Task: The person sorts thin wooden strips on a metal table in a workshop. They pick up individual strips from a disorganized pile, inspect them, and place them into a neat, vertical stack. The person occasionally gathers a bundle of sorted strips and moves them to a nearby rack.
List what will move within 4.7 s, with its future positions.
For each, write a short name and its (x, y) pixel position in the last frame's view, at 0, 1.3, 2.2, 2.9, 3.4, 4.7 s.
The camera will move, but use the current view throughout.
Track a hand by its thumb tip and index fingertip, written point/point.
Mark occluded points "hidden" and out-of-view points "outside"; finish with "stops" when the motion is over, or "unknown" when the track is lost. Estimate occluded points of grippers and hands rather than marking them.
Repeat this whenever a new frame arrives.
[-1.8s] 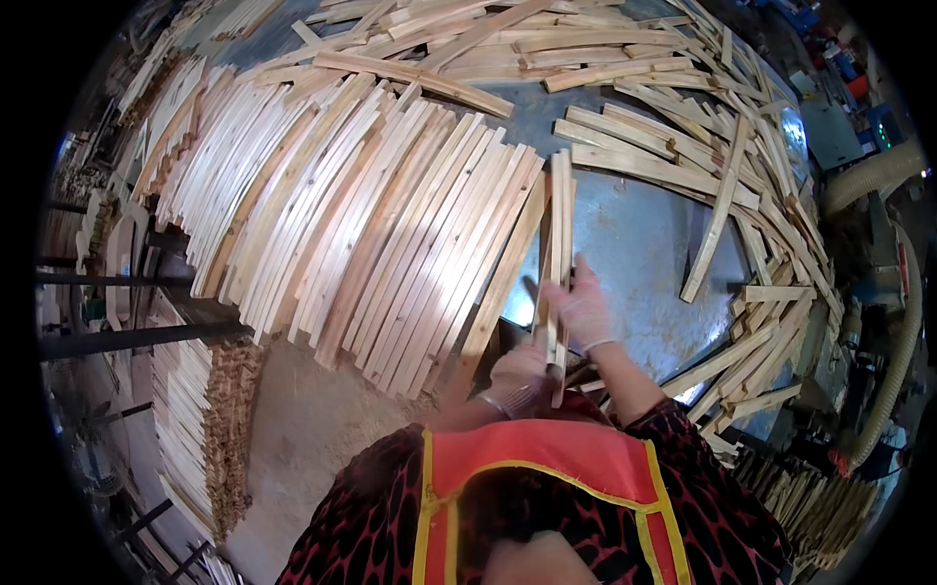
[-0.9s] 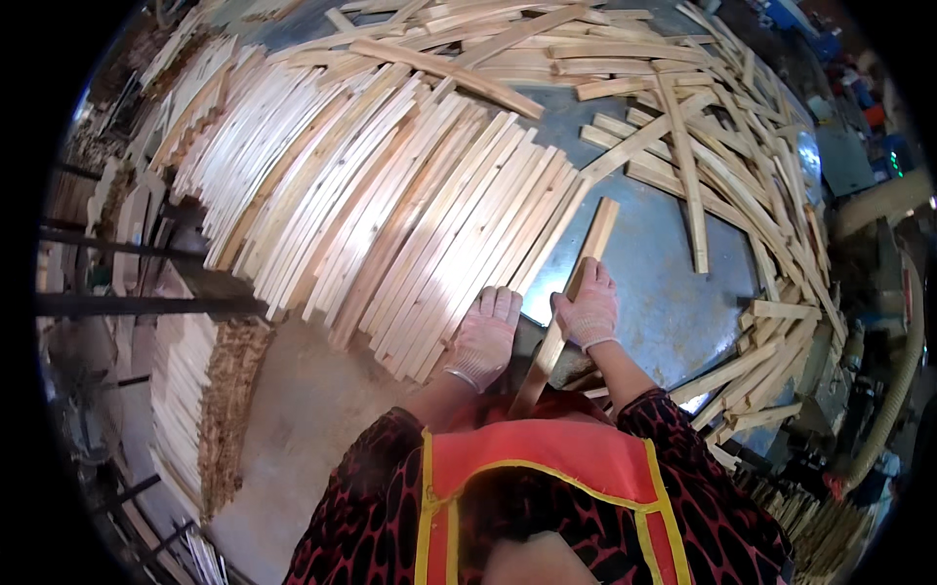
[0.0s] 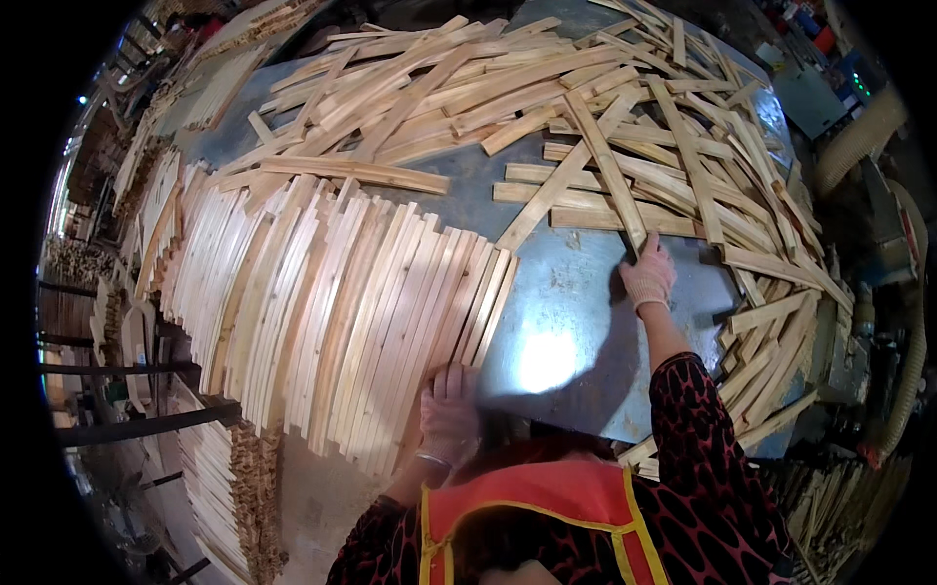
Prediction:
long pale wooden strip: (606, 167) (647, 238) (516, 333) (503, 305) stops
flat wooden strip: (688, 158) (688, 158) (688, 158) (605, 276) (534, 333) (512, 326)
pinkish wooden strip: hidden hidden (669, 282) (669, 282) (669, 282) (534, 347)
yellowish wooden strip: hidden hidden hidden (720, 297) (720, 297) (625, 359)
left hand: (472, 405)/(466, 369) (378, 423)/(356, 402) (346, 439)/(307, 415) (480, 400)/(483, 367) (514, 402)/(510, 363) (494, 449)/(490, 431)
right hand: (628, 260)/(647, 240) (652, 270)/(656, 245) (499, 358)/(500, 339) (621, 338)/(628, 301) (525, 414)/(521, 391) (601, 389)/(601, 381)

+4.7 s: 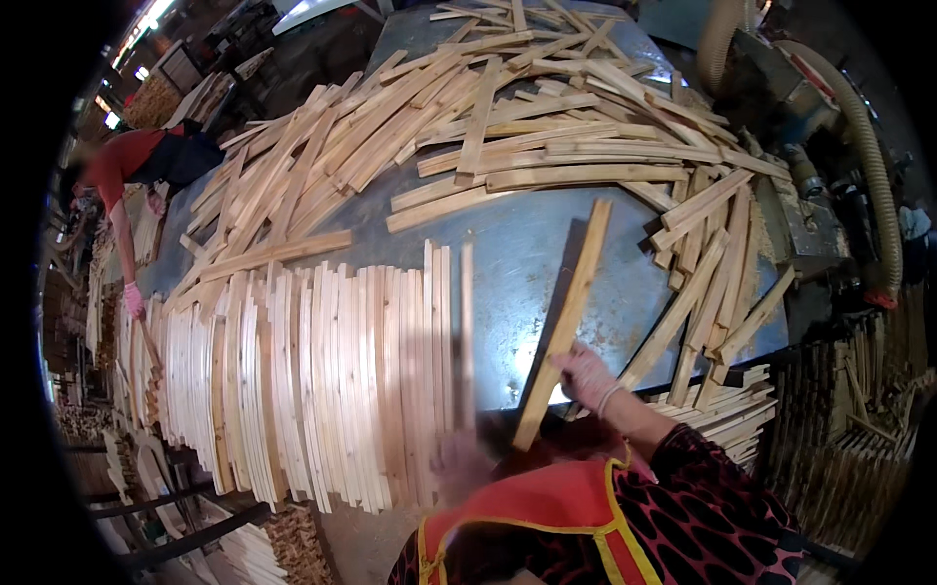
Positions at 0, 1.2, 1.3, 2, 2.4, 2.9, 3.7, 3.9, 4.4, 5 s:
pinkish wooden strip: (467, 344) (447, 323) (447, 323) hidden hidden hidden hidden hidden hidden hidden
yellowish wooden strip: (564, 322) (458, 327) (458, 327) hidden hidden hidden hidden hidden hidden hidden
tan wooden strip: (586, 175) (541, 274) (499, 248) (457, 328) (457, 328) hidden hidden hidden hidden hidden
pale wooden strip: hidden (476, 115) (476, 115) (487, 129) (533, 279) (464, 336) hidden hidden hidden hidden
flat wooden strip: hidden hidden hidden (557, 226) (557, 226) (579, 298) (467, 336) (467, 336) hidden hidden
yellowish wooden strip: hidden hidden hidden hidden (594, 195) (594, 195) (544, 198) (556, 202) (562, 228) (472, 341)
small bunch of wooden strips: hidden hidden hidden hidden hidden hidden hidden hidden (497, 174) (472, 193)
left hand: (475, 451)/(463, 435) (462, 394)/(452, 378) (463, 397)/(451, 379) (466, 403)/(453, 379) (475, 397)/(450, 370) (479, 401)/(467, 371) (481, 401)/(467, 377) (484, 400)/(471, 375) stops
right hand: (551, 358)/(550, 352) (575, 270)/(573, 249) (550, 269)/(554, 253) (524, 204)/(521, 176) (541, 364)/(534, 348) (572, 306)/(591, 279) (576, 195)/(567, 181) (593, 227)/(595, 206) (593, 266)/(598, 251) (542, 208)/(517, 173)

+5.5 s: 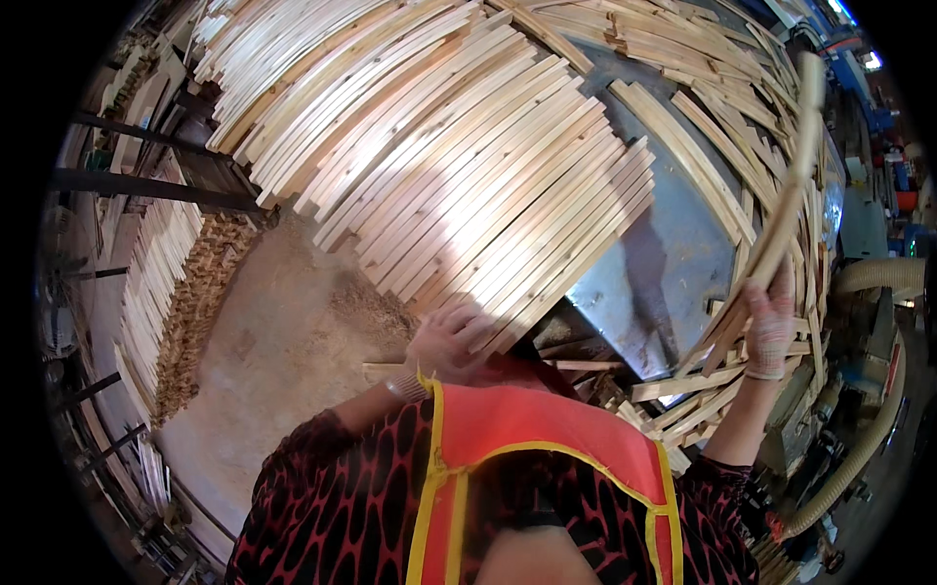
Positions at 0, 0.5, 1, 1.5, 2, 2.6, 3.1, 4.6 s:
small bunch of wooden strips: (779, 227) (643, 317) (604, 257) (598, 253) (598, 253) hidden hidden hidden
reddish wooden strip: hidden hidden (502, 225) (518, 176) (481, 151) hidden hidden hidden
thin pale wooden strip: hidden hidden hidden hidden hidden (608, 255) (679, 213) (415, 184)
left hand: (486, 357)/(491, 320) (427, 337)/(435, 338) (391, 328)/(406, 323) (516, 237)/(513, 205) (481, 211)/(468, 192) (589, 309)/(589, 274) (670, 239)/(663, 213) (553, 218)/(541, 200)
right hand: (750, 284)/(776, 243) (625, 340)/(635, 323) (601, 278)/(622, 249) (663, 204)/(671, 198) (658, 200)/(662, 191) (648, 163)/(652, 152) (678, 236)/(672, 226) (670, 159)/(686, 144)

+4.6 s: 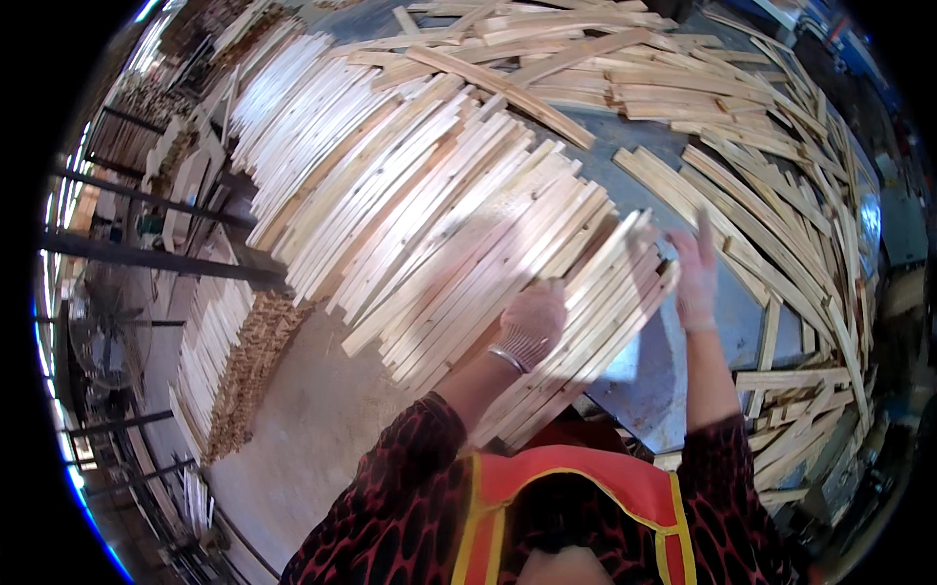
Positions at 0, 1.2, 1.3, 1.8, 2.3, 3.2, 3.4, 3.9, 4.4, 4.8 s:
broad pale wooden strip: (688, 205) (688, 205) (688, 205) (696, 218) (686, 272) (611, 325) (611, 325) (611, 325) hidden hidden
tan wooden strip: hidden hidden hidden hidden (784, 348) (776, 347) (769, 348) (691, 383) (640, 321) (636, 321)
long pale wooden strip: hidden hidden hidden hidden hidden (803, 301) (803, 301) (803, 301) (803, 301) (752, 262)
left hand: (565, 309)/(554, 291) (391, 227)/(381, 194) (390, 238)/(375, 203) (555, 400)/(573, 370) (565, 407)/(583, 368) (398, 240)/(385, 206) (523, 335)/(527, 295) (581, 408)/(600, 367) (581, 407)/(595, 375) (565, 396)/(585, 376)
right hand: (678, 235)/(698, 210) (581, 353)/(618, 328) (607, 341)/(617, 321) (740, 281)/(755, 242) (684, 371)/(711, 352) (726, 354)/(752, 349) (754, 337)/(786, 350) (656, 409)/(675, 378) (651, 348)/(656, 326) (763, 291)/(783, 267)

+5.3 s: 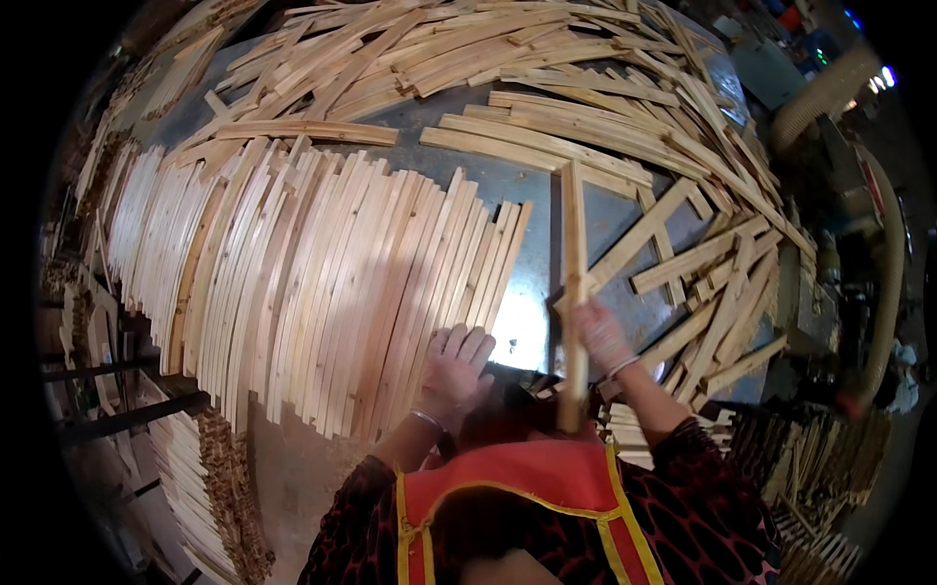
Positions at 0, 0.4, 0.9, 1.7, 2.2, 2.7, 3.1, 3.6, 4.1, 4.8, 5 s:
long pale wooden strip: (574, 292) (513, 286) (513, 286) hidden hidden hidden hidden hidden hidden hidden hidden
flat wooden strip: (627, 246) (625, 248) (532, 301) (515, 274) hidden hidden hidden hidden hidden hidden hidden
broad pale wooden strip: (534, 154) (534, 154) (534, 154) (595, 181) (530, 334) hidden hidden hidden hidden hidden hidden
bundle of wooden strips: hidden hidden hidden hidden (493, 335) (506, 325) (519, 312) (669, 125) (514, 316) (509, 296) (432, 305)
left hand: (494, 372)/(489, 344) (507, 395)/(497, 350) (505, 361)/(500, 325) (508, 353)/(504, 318) (433, 407)/(423, 383) (473, 461)/(472, 455) (504, 322)/(468, 311) (582, 209)/(526, 124) (457, 334)/(456, 313) (485, 309)/(463, 283) (405, 297)/(382, 263)
right hand: (571, 308)/(570, 304) (575, 278)/(602, 258) (525, 408)/(535, 360) (627, 264)/(623, 237) (505, 401)/(538, 361) (534, 318)/(568, 291) (551, 301)/(561, 283) (687, 192)/(692, 159) (557, 338)/(560, 314) (526, 332)/(527, 315) (461, 335)/(468, 311)

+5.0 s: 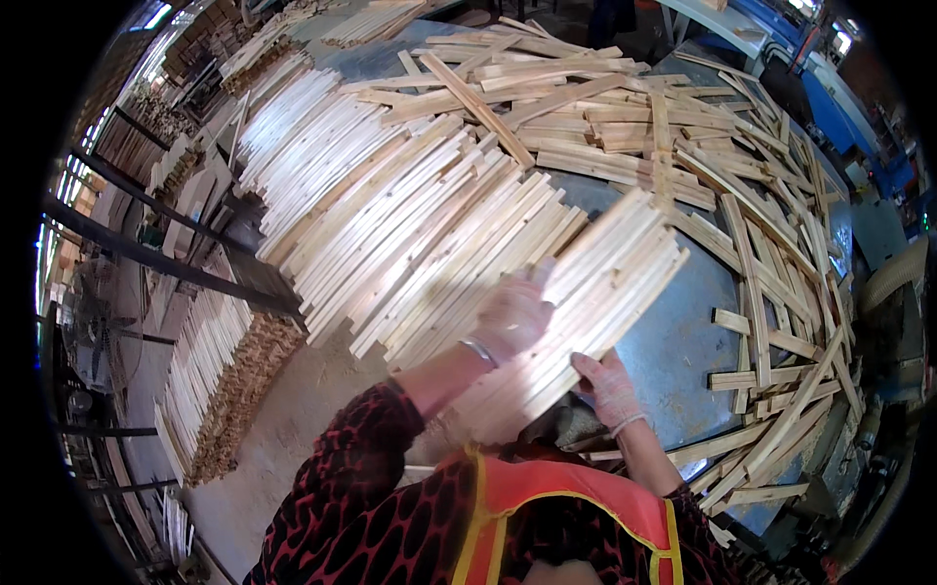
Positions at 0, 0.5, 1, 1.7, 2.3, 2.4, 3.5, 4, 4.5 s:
bundle of wooden strips: (564, 322) (474, 272) (460, 267) stops
knotty yellowish wooden strip: (662, 146) (662, 146) (638, 132) (675, 279) hidden hidden hidden hidden hidden
long yellowish wooden strip: hidden hidden hidden (844, 323) (844, 323) (844, 323) (844, 323) (812, 343) (577, 364)
left hand: (547, 304)/(538, 269) (437, 265)/(434, 237) (549, 357)/(558, 344) (545, 363)/(556, 341) (564, 349)/(567, 324) (571, 344)/(573, 319) (553, 357)/(563, 326) (548, 357)/(564, 331) (530, 359)/(538, 340)
right hand: (573, 357)/(583, 342) (483, 313)/(494, 318) (579, 193)/(603, 188) (629, 323)/(627, 324) (588, 348)/(588, 338) (588, 346)/(589, 332) (610, 365)/(613, 362) (719, 388)/(735, 375) (588, 375)/(581, 341)

